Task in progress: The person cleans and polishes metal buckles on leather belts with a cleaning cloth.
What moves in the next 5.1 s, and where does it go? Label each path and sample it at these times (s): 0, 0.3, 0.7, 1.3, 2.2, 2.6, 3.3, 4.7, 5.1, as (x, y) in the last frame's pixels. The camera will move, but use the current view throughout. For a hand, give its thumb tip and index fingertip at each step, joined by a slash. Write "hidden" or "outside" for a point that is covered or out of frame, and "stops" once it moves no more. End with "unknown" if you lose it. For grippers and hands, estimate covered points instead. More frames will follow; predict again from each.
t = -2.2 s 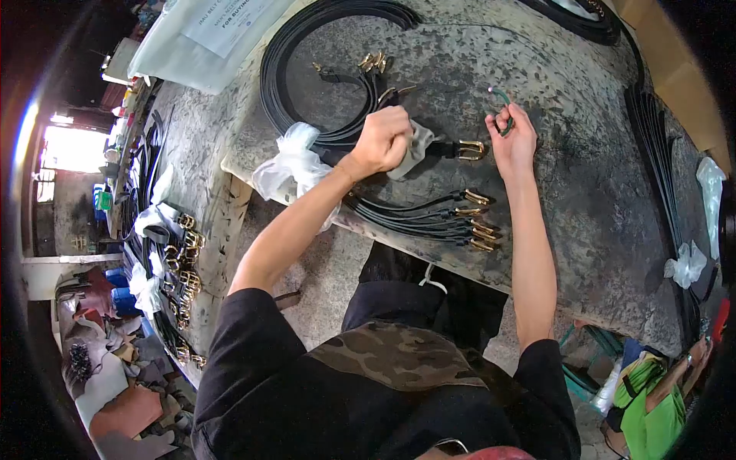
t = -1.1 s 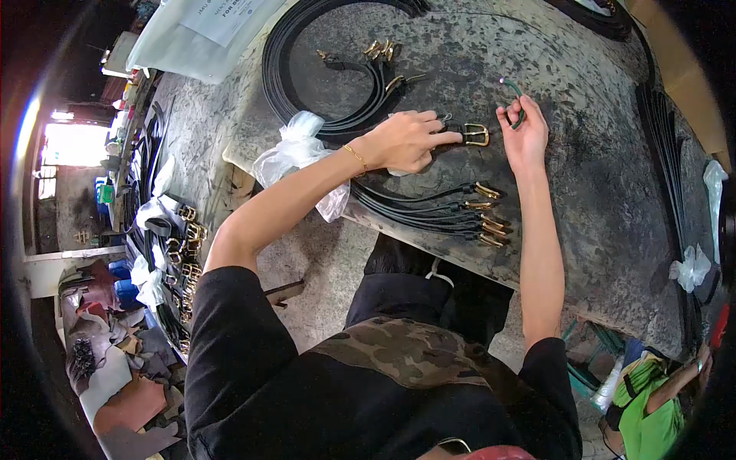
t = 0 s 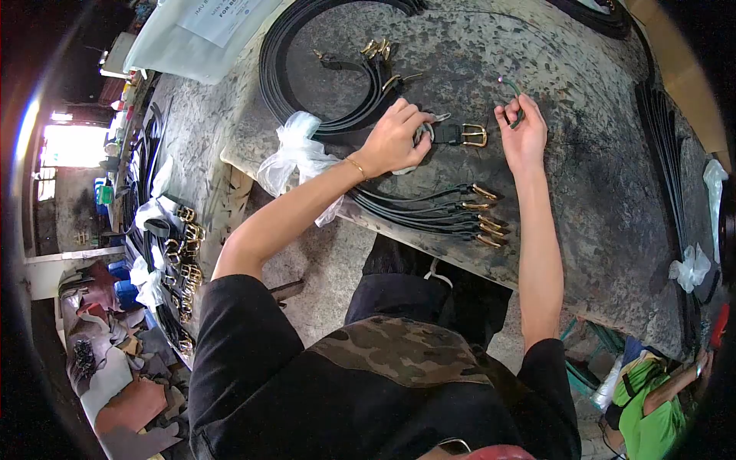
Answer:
grey cleaning cloth: (422, 136) (429, 131) (434, 132) (412, 194) (447, 236) (556, 252) (612, 279) outside outside
curved green stick with glowing tip: (517, 93) (517, 93) (515, 93) (551, 119) hidden hidden (603, 352) (590, 337) (587, 339)
black leather belt with gold buckle: (446, 136) (451, 135) (452, 137) (437, 190) (455, 174) stops
left hand: (427, 136)/(431, 122) (426, 143)/(440, 133) (424, 155)/(444, 153) (413, 196)/(421, 187) (440, 196)/(456, 183) (541, 288)/(560, 268) (597, 298)/(621, 292) outside outside
right hand: (522, 98)/(520, 98) (522, 98)/(520, 97) (522, 99)/(520, 97) (562, 130)/(561, 119) (600, 337)/(608, 335) (596, 338)/(606, 335) (594, 359)/(597, 355) (580, 345)/(585, 341) (576, 348)/(583, 343)

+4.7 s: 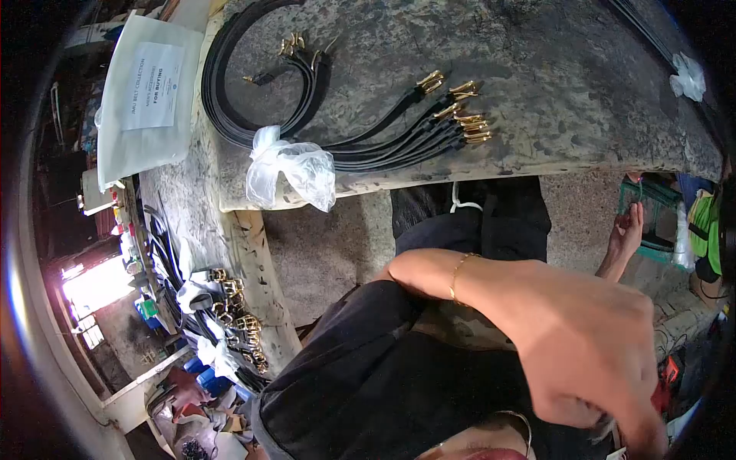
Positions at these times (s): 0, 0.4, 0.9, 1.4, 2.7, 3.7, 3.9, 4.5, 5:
grey cleaning cloth: (600, 428) (543, 429) (460, 288) hidden (384, 113) (371, 80) (371, 80) (376, 78) (351, 90)
curved green stick with glowing tip: (639, 193) (638, 197) (647, 165) (655, 122) outside (391, 43) (392, 45) (402, 28) (418, 16)
black leather belt with gold buckle: hidden hidden hidden (310, 70) (393, 61) (390, 60) (391, 61) (393, 60) (397, 58)
left hand: (582, 422)/(618, 452) (529, 428)/outside (439, 280)/(511, 268) (329, 85)/(314, 84) (381, 74)/(372, 76) (378, 70)/(375, 66) (377, 70)/(375, 66) (385, 71)/(380, 63) (401, 62)/(396, 57)
right hand: (634, 205)/(637, 200) (632, 210)/(637, 203) (645, 211)/(648, 207) (653, 143)/(656, 135) (442, 11)/(434, 1) (400, 42)/(400, 39) (400, 45)/(400, 41) (410, 27)/(406, 22) (422, 14)/(427, 16)

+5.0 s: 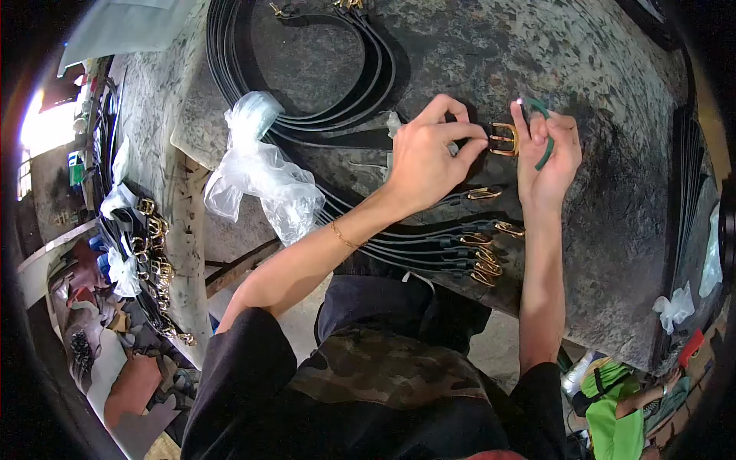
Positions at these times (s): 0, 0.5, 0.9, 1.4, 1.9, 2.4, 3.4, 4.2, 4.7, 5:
grey cleaning cloth: (397, 129) (398, 127) (398, 125) (445, 138) (400, 134) (400, 129) (422, 169) (439, 160) (469, 152) (474, 171)
curved green stick with glowing tip: (544, 117) (514, 137) (512, 137) (514, 117) (523, 117) (510, 124) (486, 139) (529, 119) (545, 118) (546, 118)
black leather belt with gold buckle: (478, 138) (480, 138) (479, 137) (473, 137) (480, 140) (479, 139) (472, 145) (476, 153) (483, 154) (485, 155)
left hand: (478, 146)/(479, 135) (470, 141)/(468, 135) (470, 139)/(467, 134) (467, 138)/(462, 118) (470, 140)/(469, 131) (466, 136)/(461, 131) (448, 136)/(448, 134) (437, 165)/(441, 141) (466, 142)/(454, 129) (477, 174)/(465, 149)
right hand: (550, 120)/(552, 129) (521, 138)/(524, 139) (520, 140)/(524, 142) (525, 125)/(525, 123) (534, 123)/(534, 124) (516, 128)/(519, 130) (497, 144)/(502, 145) (531, 122)/(528, 122) (551, 124)/(544, 121) (549, 123)/(547, 130)

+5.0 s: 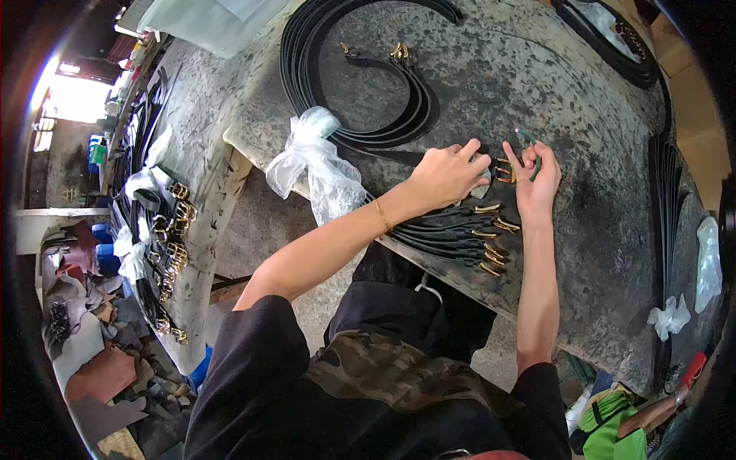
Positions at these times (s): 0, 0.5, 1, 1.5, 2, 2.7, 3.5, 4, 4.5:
grey cleaning cloth: (482, 182) (476, 179) (481, 177) (490, 169) (451, 173) (460, 166) (479, 170) (489, 163) (483, 176)
curved green stick with glowing tip: (532, 143) (534, 146) (538, 146) (539, 146) (539, 147) (535, 148) (534, 148) (538, 147) (549, 145)
left hand: (484, 185)/(476, 165) (474, 187)/(482, 168) (471, 188)/(493, 181) (487, 169)/(488, 153) (435, 187)/(452, 183) (455, 188)/(468, 165) (475, 177)/(473, 163) (493, 165)/(483, 146) (474, 182)/(483, 162)
right hand: (535, 146)/(534, 151) (539, 147)/(538, 157) (542, 148)/(540, 153) (542, 149)/(539, 150) (543, 151)/(542, 157) (539, 154)/(536, 154) (539, 152)/(538, 158) (544, 152)/(541, 162) (555, 156)/(551, 149)

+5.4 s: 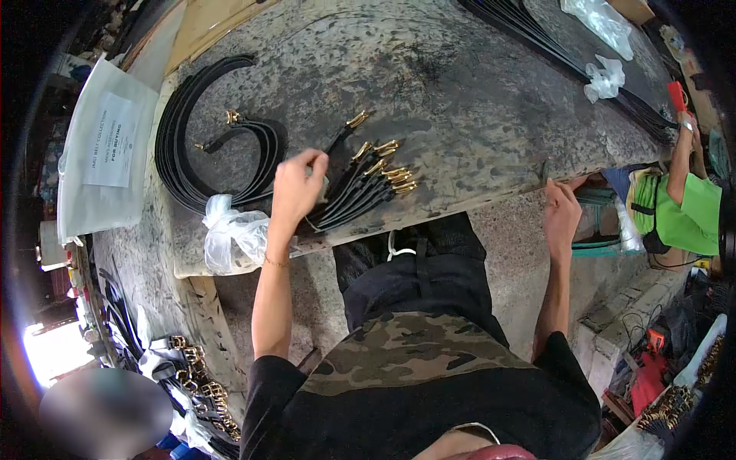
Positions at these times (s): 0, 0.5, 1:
grey cleaning cloth: (321, 190) (292, 187) (289, 167)
curved green stick with glowing tip: (545, 174) (573, 174) (462, 65)
left hand: (324, 157)/(321, 157) (309, 136)/(310, 135) (335, 140)/(329, 129)
right hand: (550, 192)/(552, 179) (575, 185)/(574, 183) (475, 80)/(468, 70)

